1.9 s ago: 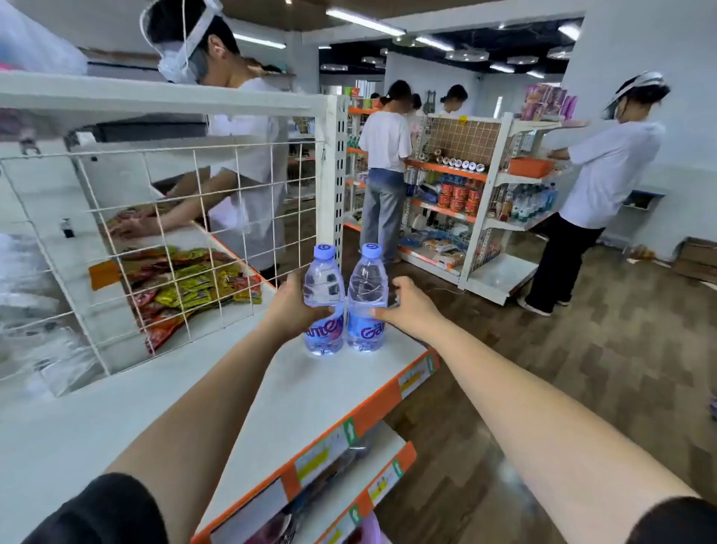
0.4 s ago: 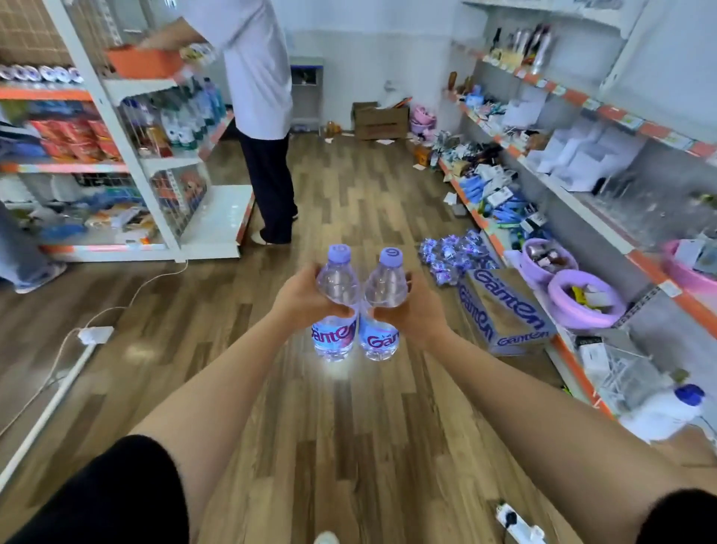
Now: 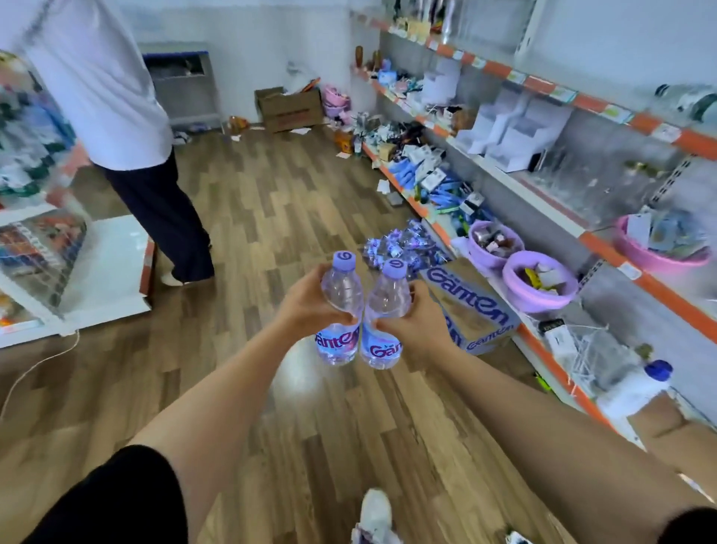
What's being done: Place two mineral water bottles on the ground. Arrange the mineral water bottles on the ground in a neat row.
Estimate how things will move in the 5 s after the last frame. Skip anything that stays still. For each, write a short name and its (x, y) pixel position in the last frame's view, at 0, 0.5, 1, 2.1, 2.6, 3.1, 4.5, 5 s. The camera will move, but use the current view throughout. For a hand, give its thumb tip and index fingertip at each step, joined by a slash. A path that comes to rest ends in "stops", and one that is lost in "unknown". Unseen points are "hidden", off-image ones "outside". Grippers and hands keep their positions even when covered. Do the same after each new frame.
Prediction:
Ganten water bottle: (339, 311) (367, 218) (393, 199) (413, 290) stops
Ganten water bottle: (385, 315) (398, 221) (416, 210) (417, 291) (417, 291) (417, 291) hidden hidden
Ganten water bottle: hidden hidden hidden (424, 279) (424, 279) (424, 279) (423, 295) (423, 294)
left hand: (356, 318)/(344, 274) (376, 220)/(371, 196) (398, 201)/(400, 190) (411, 291)/(415, 288) (408, 293)/(417, 284) (406, 293)/(418, 283) (447, 268)/(448, 270) (448, 268)/(452, 265)
right hand: (375, 320)/(398, 298) (390, 223)/(410, 221) (414, 213)/(435, 219) (412, 296)/(426, 300) (410, 295)/(427, 299) (409, 296)/(427, 299) (441, 272)/(445, 277) (440, 270)/(442, 273)

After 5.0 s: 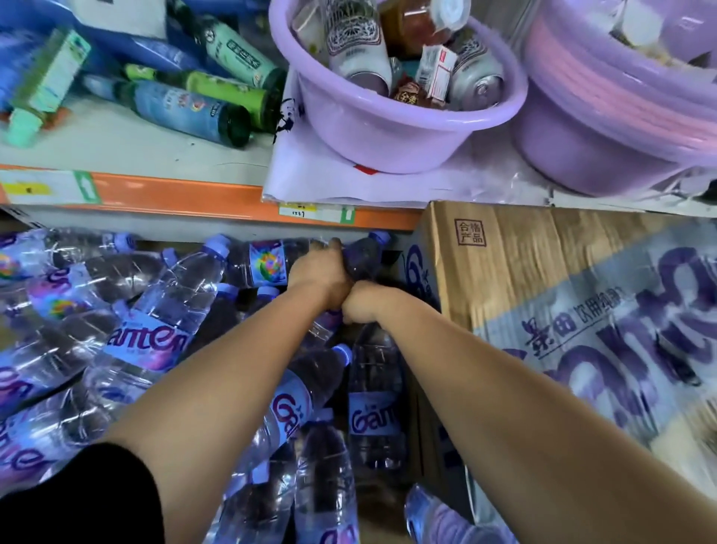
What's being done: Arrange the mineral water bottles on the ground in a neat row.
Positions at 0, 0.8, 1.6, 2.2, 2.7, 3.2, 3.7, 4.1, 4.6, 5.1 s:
Ganten water bottle: (342, 286) (323, 296) (321, 283) (310, 282) (300, 288) (304, 292) (309, 315) stops
Ganten water bottle: (375, 402) (380, 396) (372, 274) (364, 278) (360, 288) (358, 292) (359, 295) (358, 292) (366, 285) (371, 271)
Ganten water bottle: (294, 402) (294, 402) (294, 402) (294, 402) (294, 402) (294, 402) (338, 422) (334, 410) (319, 436) (380, 400)
left hand: (346, 274)/(333, 250) (363, 309)/(341, 254) (349, 236)/(318, 250) (340, 235)/(309, 242) (328, 259)/(303, 255) (330, 285)/(315, 241) (374, 266)/(391, 228) (375, 264)/(383, 238) (379, 255)/(384, 228) (396, 247)/(402, 212)
right hand: (351, 311)/(351, 306) (381, 317)/(390, 326) (379, 235)/(378, 222) (355, 240)/(367, 235) (353, 264)/(348, 243) (346, 279)/(353, 255) (376, 344)/(375, 333) (361, 354)/(341, 322) (362, 399)/(331, 350) (371, 361)/(403, 342)

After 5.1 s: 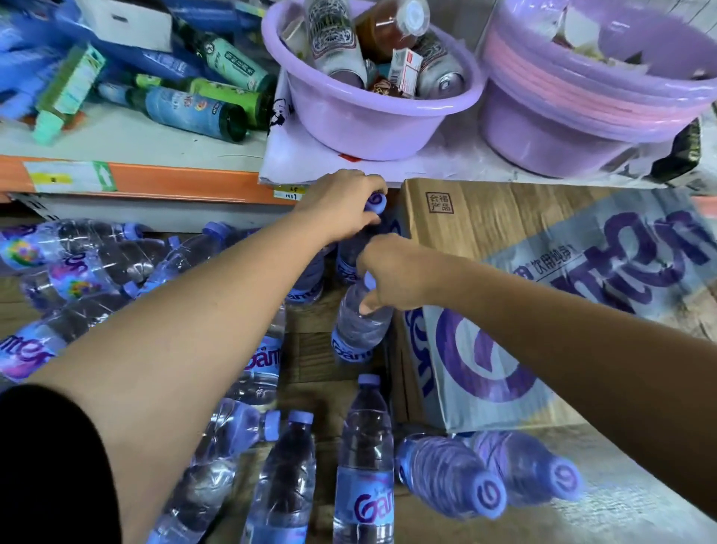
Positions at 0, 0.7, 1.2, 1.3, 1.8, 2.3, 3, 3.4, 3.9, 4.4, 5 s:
Ganten water bottle: (307, 278) (303, 262) (315, 260) (315, 259) (312, 255) (312, 255) (303, 353) (319, 326) (312, 324) (306, 247) (294, 242)
Ganten water bottle: (361, 320) (359, 295) (359, 291) (360, 292) (365, 279) stops
Ganten water bottle: hidden hidden hidden hidden (254, 241) (261, 240) (222, 228) (225, 240) (238, 242) (223, 232) (226, 244)
left hand: (378, 218)/(382, 189) (307, 242)/(304, 212) (327, 248)/(327, 203) (328, 248)/(324, 203) (274, 261)/(278, 240) (294, 245)/(298, 216) (251, 252)/(223, 204) (237, 192)/(232, 200) (251, 210)/(230, 204) (239, 183)/(222, 172) (248, 196)/(234, 182)
right hand: (357, 312)/(383, 289) (370, 269)/(360, 259) (370, 259)/(357, 250) (369, 259)/(358, 248) (324, 211)/(325, 198) (316, 201)/(330, 216) (288, 303)/(293, 290) (306, 382)/(290, 375) (310, 387)/(293, 388) (306, 204)/(293, 198) (296, 213)/(285, 200)

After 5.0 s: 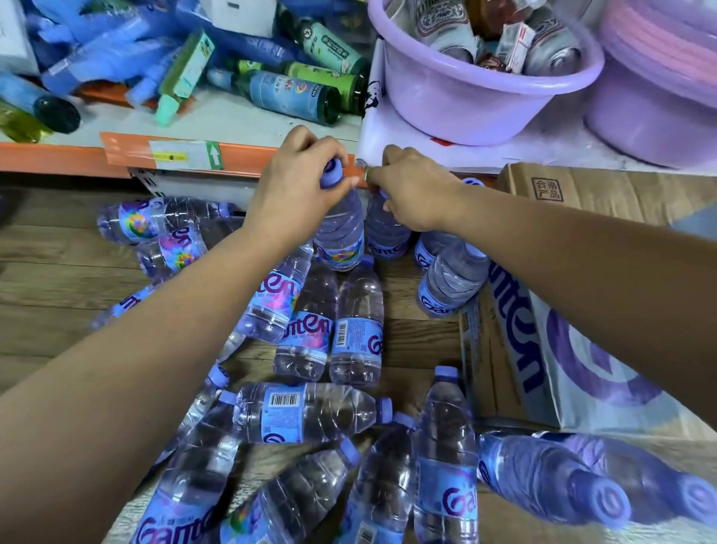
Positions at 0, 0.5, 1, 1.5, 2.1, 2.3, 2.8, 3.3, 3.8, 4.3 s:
Ganten water bottle: (388, 224) (399, 229) (417, 201) stops
Ganten water bottle: (338, 221) (343, 220) (332, 219) (338, 218) (411, 245) (406, 246) (404, 266) stops
Ganten water bottle: (358, 326) (358, 326) (399, 343) (398, 350) (458, 363) (469, 343) (503, 330) (490, 336) (487, 339) (473, 342)
left hand: (356, 176)/(342, 162) (360, 176)/(344, 163) (351, 172)/(336, 148) (372, 182)/(354, 167) (452, 211)/(428, 186) (448, 212)/(426, 185) (424, 240)/(399, 217) (410, 253)/(420, 213) (393, 238)/(406, 220) (407, 258)/(418, 222)
right hand: (391, 195)/(380, 183) (415, 193)/(399, 185) (379, 318)/(381, 274) (361, 307)/(372, 259) (458, 328)/(459, 304) (470, 321)/(451, 297) (512, 305)/(504, 288) (480, 286)/(477, 265) (484, 295)/(495, 272) (469, 325)/(457, 274)

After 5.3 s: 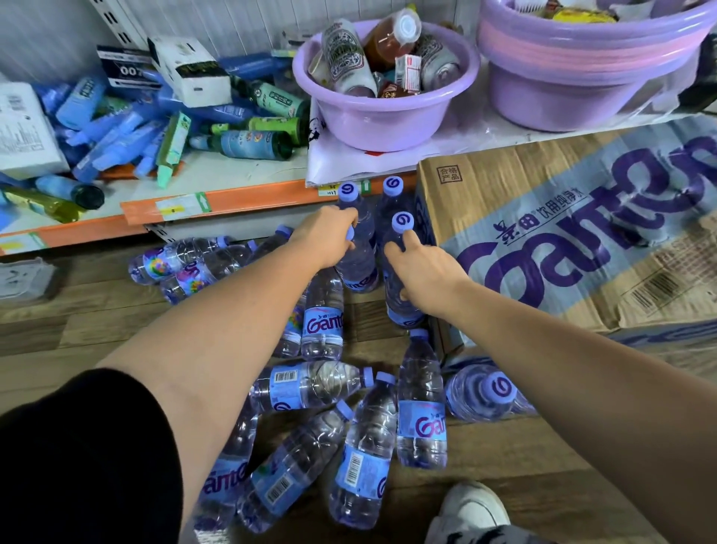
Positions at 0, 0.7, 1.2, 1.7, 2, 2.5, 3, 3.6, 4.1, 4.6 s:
Ganten water bottle: (323, 317) (324, 312) (328, 317) (318, 309) (309, 308) (313, 326) (328, 309) (356, 297) (361, 298) (363, 298)
Ganten water bottle: (421, 400) (421, 409) (422, 419) (426, 421) (427, 423) (428, 439) (409, 369) (409, 340) (400, 342) (410, 345)
left hand: (350, 240)/(349, 223) (337, 311)/(320, 284) (350, 309)/(310, 280) (334, 313)/(298, 272) (324, 292)/(291, 275) (335, 297)/(313, 290) (334, 291)/(328, 276) (364, 276)/(358, 263) (367, 281)/(363, 262) (366, 282)/(367, 247)
right hand: (414, 283)/(397, 252) (389, 333)/(407, 335) (409, 366)/(404, 356) (405, 359)/(398, 351) (416, 369)/(401, 354) (407, 399)/(404, 367) (393, 337)/(404, 332) (407, 324)/(403, 306) (407, 323)/(400, 303) (417, 323)/(407, 307)

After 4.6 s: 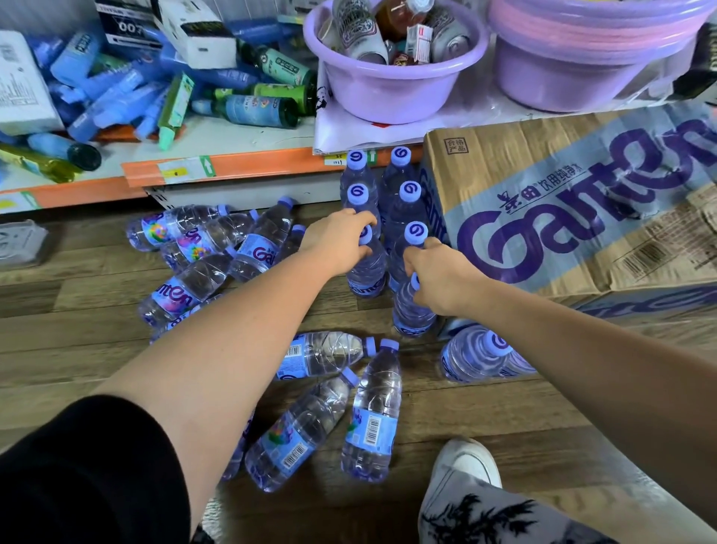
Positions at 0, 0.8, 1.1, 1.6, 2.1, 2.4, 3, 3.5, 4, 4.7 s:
Ganten water bottle: (316, 353) (296, 356) (294, 341) (279, 333) (283, 324) (283, 305) (263, 272) (342, 292) (374, 292) (359, 293)
Ganten water bottle: (372, 413) (372, 413) (374, 418) (377, 426) (373, 407) (376, 330) (293, 185) (299, 182) (315, 192) (318, 199)
left hand: (373, 246)/(374, 213) (363, 343)/(376, 326) (333, 313)/(334, 297) (295, 302)/(295, 281) (283, 300)/(290, 281) (279, 282)/(282, 264) (263, 237)/(264, 219) (349, 270)/(360, 245) (383, 285)/(383, 265) (375, 289)/(372, 267)
right hand: (422, 285)/(412, 270) (385, 269)/(382, 249) (391, 339)/(376, 333) (371, 366)/(369, 360) (364, 383)/(381, 367) (365, 296)/(358, 298) (285, 163)/(275, 139) (287, 155)/(281, 148) (307, 171)/(298, 162) (316, 166)/(302, 169)

